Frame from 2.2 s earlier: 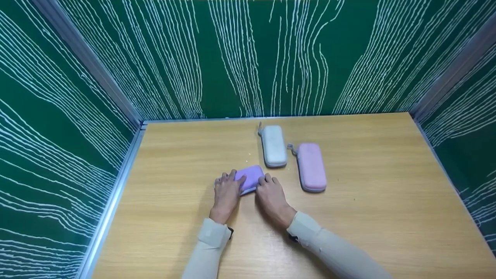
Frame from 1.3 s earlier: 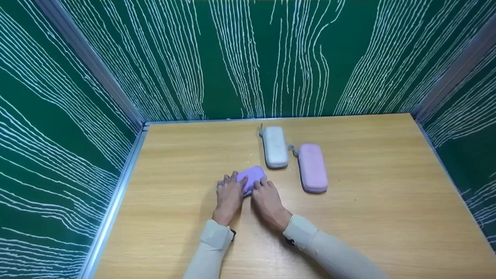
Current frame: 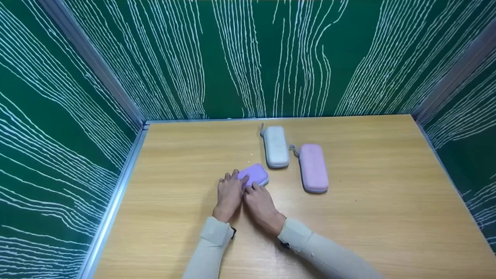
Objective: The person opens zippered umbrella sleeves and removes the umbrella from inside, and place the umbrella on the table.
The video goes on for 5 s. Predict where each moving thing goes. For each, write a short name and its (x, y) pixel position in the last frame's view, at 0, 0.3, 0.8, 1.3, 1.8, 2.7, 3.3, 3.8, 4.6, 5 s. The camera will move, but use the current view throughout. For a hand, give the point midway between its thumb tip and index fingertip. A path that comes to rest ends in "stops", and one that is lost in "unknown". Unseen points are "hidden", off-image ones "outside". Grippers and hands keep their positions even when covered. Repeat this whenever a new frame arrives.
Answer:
right hand: (256, 192) (255, 192) (258, 191) (264, 181) (264, 183) (263, 185) (263, 185) (263, 186) (262, 190) (262, 191)

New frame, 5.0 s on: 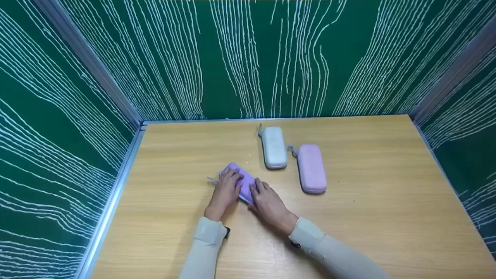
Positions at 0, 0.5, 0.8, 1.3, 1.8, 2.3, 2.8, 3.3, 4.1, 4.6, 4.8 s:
left hand: (252, 178) (252, 177) (252, 177) (252, 177) (252, 178) (253, 177) (256, 175) (258, 174) (258, 181) stops

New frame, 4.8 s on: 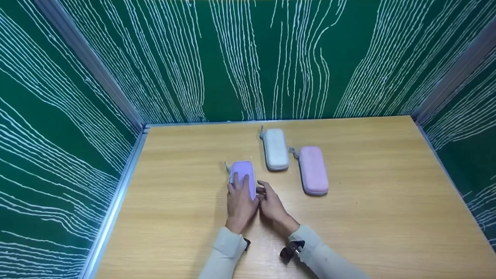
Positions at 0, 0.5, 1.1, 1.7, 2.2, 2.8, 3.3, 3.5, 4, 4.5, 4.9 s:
purple zippered umbrella case: (243, 185) (242, 183) (240, 184) (237, 184) (234, 181) (232, 179) (229, 177) (227, 176) (224, 175) stops
folded lavender umbrella: hidden hidden (244, 186) (242, 186) (242, 183) (242, 179) (240, 177) (239, 176) (236, 175) stops
left hand: (261, 185) (256, 180) (243, 177) (234, 178) (226, 180) (221, 179) (217, 180) (214, 179) (210, 180) stops
right hand: (269, 189) (269, 189) (268, 189) (266, 189) (266, 185) (264, 182) (261, 180) (260, 179) (257, 177) (251, 170) (238, 174)

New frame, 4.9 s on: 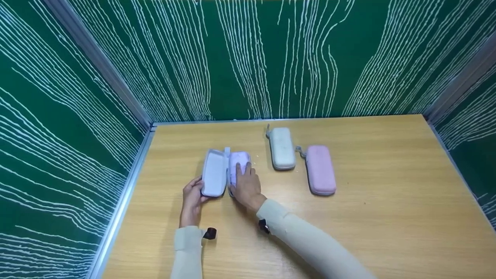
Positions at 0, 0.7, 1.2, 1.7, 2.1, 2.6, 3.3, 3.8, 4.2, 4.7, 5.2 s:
purple zippered umbrella case: (227, 174) (228, 173) (228, 174) (228, 174) (228, 174) (223, 172) (214, 168) (211, 166) (209, 163) (211, 159) (213, 156)
folded lavender umbrella: (239, 173) (240, 173) (241, 172) (240, 172) (239, 171) (241, 164) (250, 162) (251, 162) stops
left hand: (214, 178) (214, 178) (215, 178) (215, 179) (215, 179) (212, 177) (203, 173) (199, 172) (198, 169) (201, 162) (201, 158)
right hand: (244, 173) (247, 171) (248, 169) (247, 168) (246, 172) (250, 163) (258, 161) (259, 162) (260, 161) (260, 159) (256, 159)

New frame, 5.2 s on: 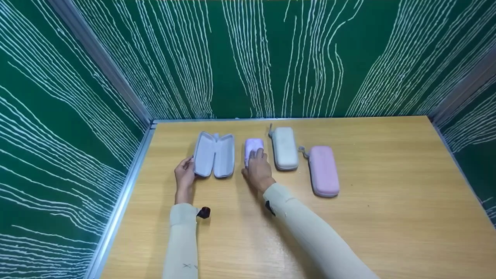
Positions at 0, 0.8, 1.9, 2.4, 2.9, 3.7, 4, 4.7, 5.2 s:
left hand: (203, 157) (202, 159) (239, 168) (267, 172) (281, 176) (301, 170) (303, 172) (301, 171) (299, 174)
right hand: (258, 159) (257, 161) (270, 164) (285, 166) (299, 168) (314, 160) (315, 158) (316, 151) (316, 150)

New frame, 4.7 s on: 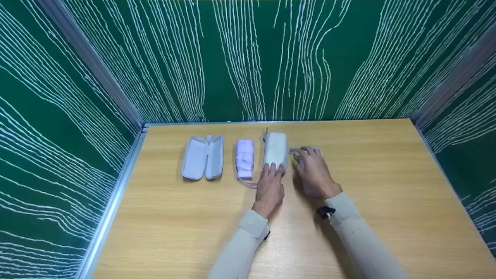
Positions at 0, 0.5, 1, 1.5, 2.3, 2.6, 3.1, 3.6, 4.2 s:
off-white zippered umbrella case: (275, 153) (275, 157) (276, 158) (276, 161) (275, 165) (275, 167) (276, 169) (276, 172) (275, 174)
left hand: (292, 172) (290, 175) (289, 175) (290, 176) (287, 176) (288, 179) stops

